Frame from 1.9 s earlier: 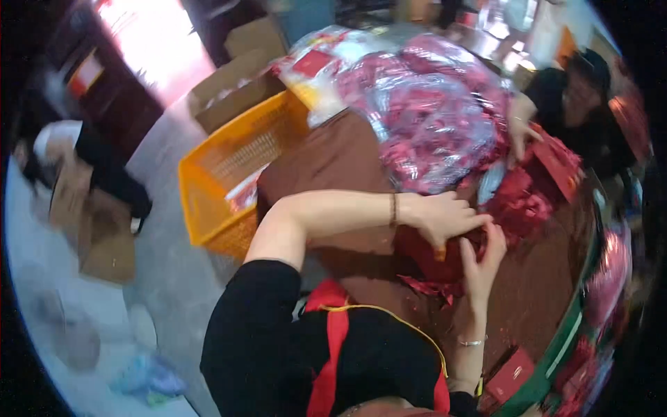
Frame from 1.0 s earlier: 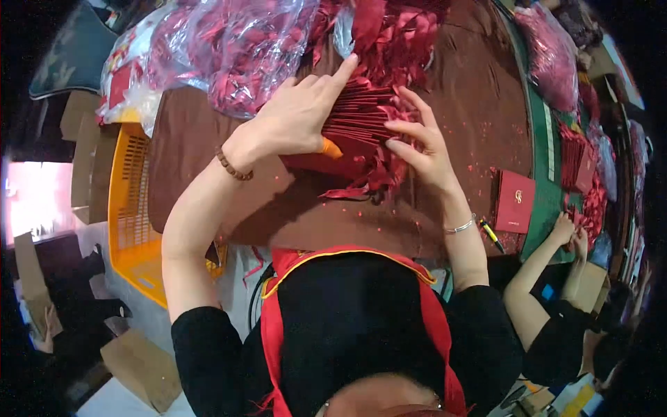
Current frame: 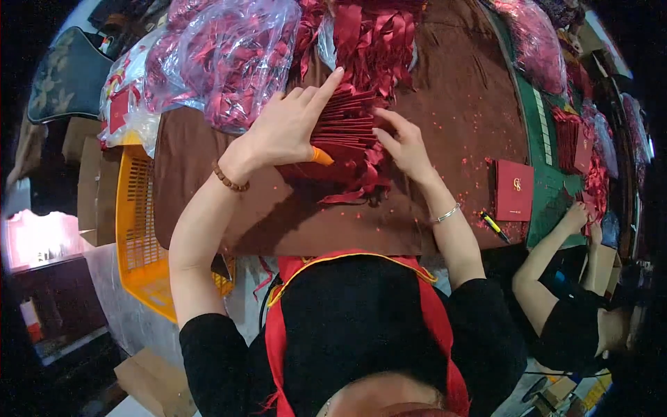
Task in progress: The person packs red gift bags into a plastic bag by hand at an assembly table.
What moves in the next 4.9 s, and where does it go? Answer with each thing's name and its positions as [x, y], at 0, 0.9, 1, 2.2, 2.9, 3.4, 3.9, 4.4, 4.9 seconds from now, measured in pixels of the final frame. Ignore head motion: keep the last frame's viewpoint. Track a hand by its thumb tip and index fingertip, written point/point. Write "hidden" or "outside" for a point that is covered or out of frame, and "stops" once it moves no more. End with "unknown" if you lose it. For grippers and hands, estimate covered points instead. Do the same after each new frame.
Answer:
stack of red gift bags with ribbon handles: [339, 139] [319, 147] [320, 147] [312, 138] [316, 151] [321, 121] [332, 121] [335, 127] [334, 120]
left hand: [327, 157]/[335, 69] [323, 152]/[331, 63] [324, 146]/[330, 59] [244, 84]/[297, 79] [302, 163]/[258, 101] [317, 137]/[288, 88] [330, 136]/[333, 65] [307, 137]/[324, 84] [309, 127]/[329, 74]
right hand: [375, 131]/[373, 109] [340, 157]/[351, 81] [340, 155]/[351, 80] [335, 142]/[362, 68] [340, 167]/[356, 85] [344, 133]/[348, 88] [341, 133]/[344, 78] [336, 116]/[360, 50] [340, 130]/[357, 53]

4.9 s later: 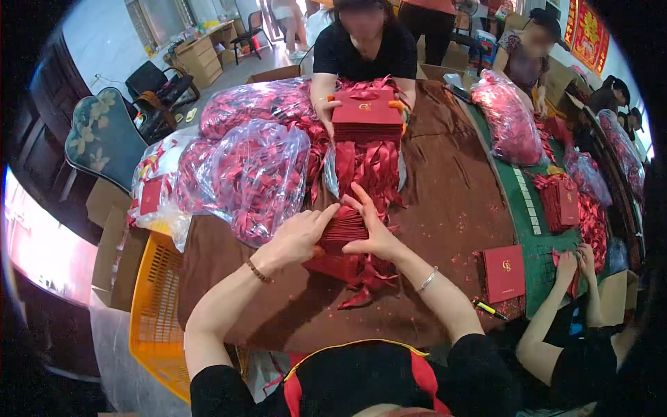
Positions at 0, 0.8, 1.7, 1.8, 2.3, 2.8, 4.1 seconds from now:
stack of red gift bags with ribbon handles: [339, 243] [329, 244] [331, 250] [333, 253] [343, 238] [342, 227] [356, 226]
left hand: [319, 249]/[334, 205] [310, 260]/[282, 198] [324, 257]/[304, 229] [331, 263]/[305, 230] [334, 254]/[306, 217] [334, 242]/[329, 223] [354, 232]/[363, 183]
right hand: [342, 252]/[354, 185] [348, 248]/[346, 217] [344, 260]/[351, 224] [350, 270]/[351, 225] [362, 242]/[365, 211] [359, 234]/[358, 205] [360, 234]/[370, 204]

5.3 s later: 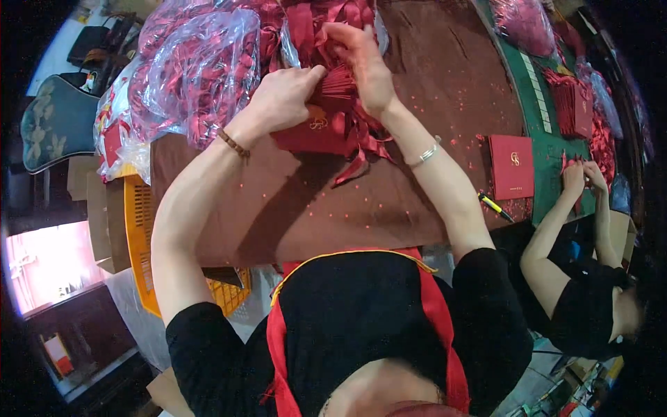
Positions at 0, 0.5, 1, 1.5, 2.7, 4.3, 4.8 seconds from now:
stack of red gift bags with ribbon handles: [321, 115] [311, 106] [309, 116] [314, 128] [336, 104] [334, 107] [331, 112]
left hand: [316, 106]/[315, 76] [292, 98]/[284, 60] [291, 117]/[280, 79] [303, 138]/[288, 106] [330, 127]/[302, 104] [320, 119]/[303, 96] [308, 118]/[300, 80]
right hand: [368, 33]/[328, 28] [325, 162]/[317, 139] [346, 161]/[337, 115] [349, 142]/[333, 115] [351, 103]/[338, 85] [341, 88]/[326, 80] [331, 96]/[312, 80]

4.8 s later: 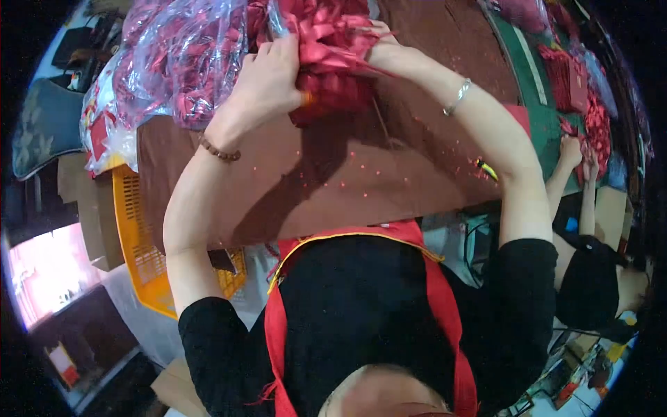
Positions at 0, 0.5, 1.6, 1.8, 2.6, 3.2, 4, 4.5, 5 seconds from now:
stack of red gift bags with ribbon handles: [328, 75] [330, 79] [331, 73] [323, 64] [320, 60] [323, 79] [324, 83] [315, 70] [301, 72]
left hand: [304, 82]/[296, 43] [293, 80]/[305, 36] [303, 84]/[307, 30] [294, 75]/[297, 20] [286, 72]/[253, 17] [280, 69]/[296, 53] [298, 86]/[301, 19] [287, 73]/[282, 43] [253, 87]/[260, 71]
right hand: [328, 60]/[308, 43] [383, 75]/[355, 46] [358, 72]/[358, 59] [358, 60]/[362, 55] [357, 62]/[362, 58] [361, 69]/[366, 69] [347, 75]/[348, 71] [351, 83]/[325, 15] [343, 89]/[339, 29]

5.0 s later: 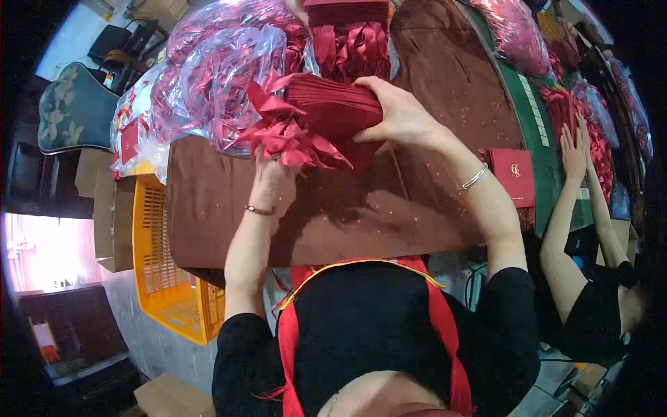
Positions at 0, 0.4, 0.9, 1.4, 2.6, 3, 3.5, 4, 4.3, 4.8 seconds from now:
stack of red gift bags with ribbon handles: [328, 117] [333, 135] [329, 139] [335, 134] [350, 139] [350, 142] [350, 142] [349, 141] [344, 66] outside
left hand: [285, 126]/[291, 112] [294, 171]/[308, 149] [270, 98]/[289, 79] [286, 149]/[281, 98] [349, 152]/[309, 104] [345, 148]/[316, 118] [356, 148]/[347, 64] [337, 141]/[330, 113] [332, 62]/[316, 27] outside
right hand: [364, 134]/[363, 82] [372, 133]/[357, 106] [374, 136]/[356, 108] [374, 138]/[359, 107] [415, 93]/[372, 104] [370, 158]/[370, 116] [369, 146]/[371, 122] [379, 145]/[409, 86] [369, 95]/[368, 74] outside

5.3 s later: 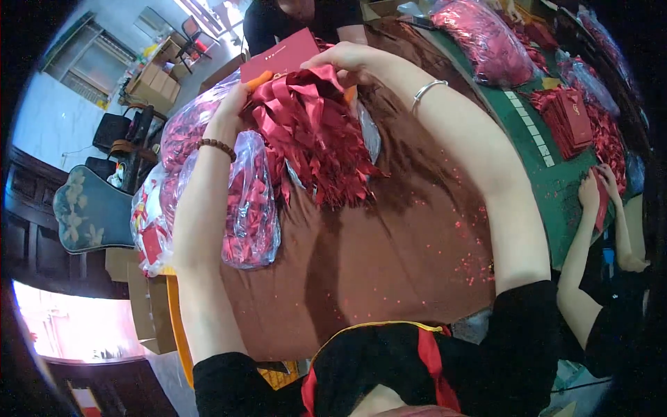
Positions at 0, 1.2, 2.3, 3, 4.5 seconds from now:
stack of red gift bags with ribbon handles: [290, 71] [306, 68] [311, 85] [315, 76] [315, 83]
left hand: [265, 71]/[277, 75] [287, 76]/[282, 65] [326, 93]/[311, 67] [340, 93]/[322, 67] [338, 88]/[323, 62]
right hand: [302, 68]/[310, 69] [323, 69]/[325, 74] [323, 63]/[338, 66] [384, 134]/[379, 127] [385, 138]/[375, 133]

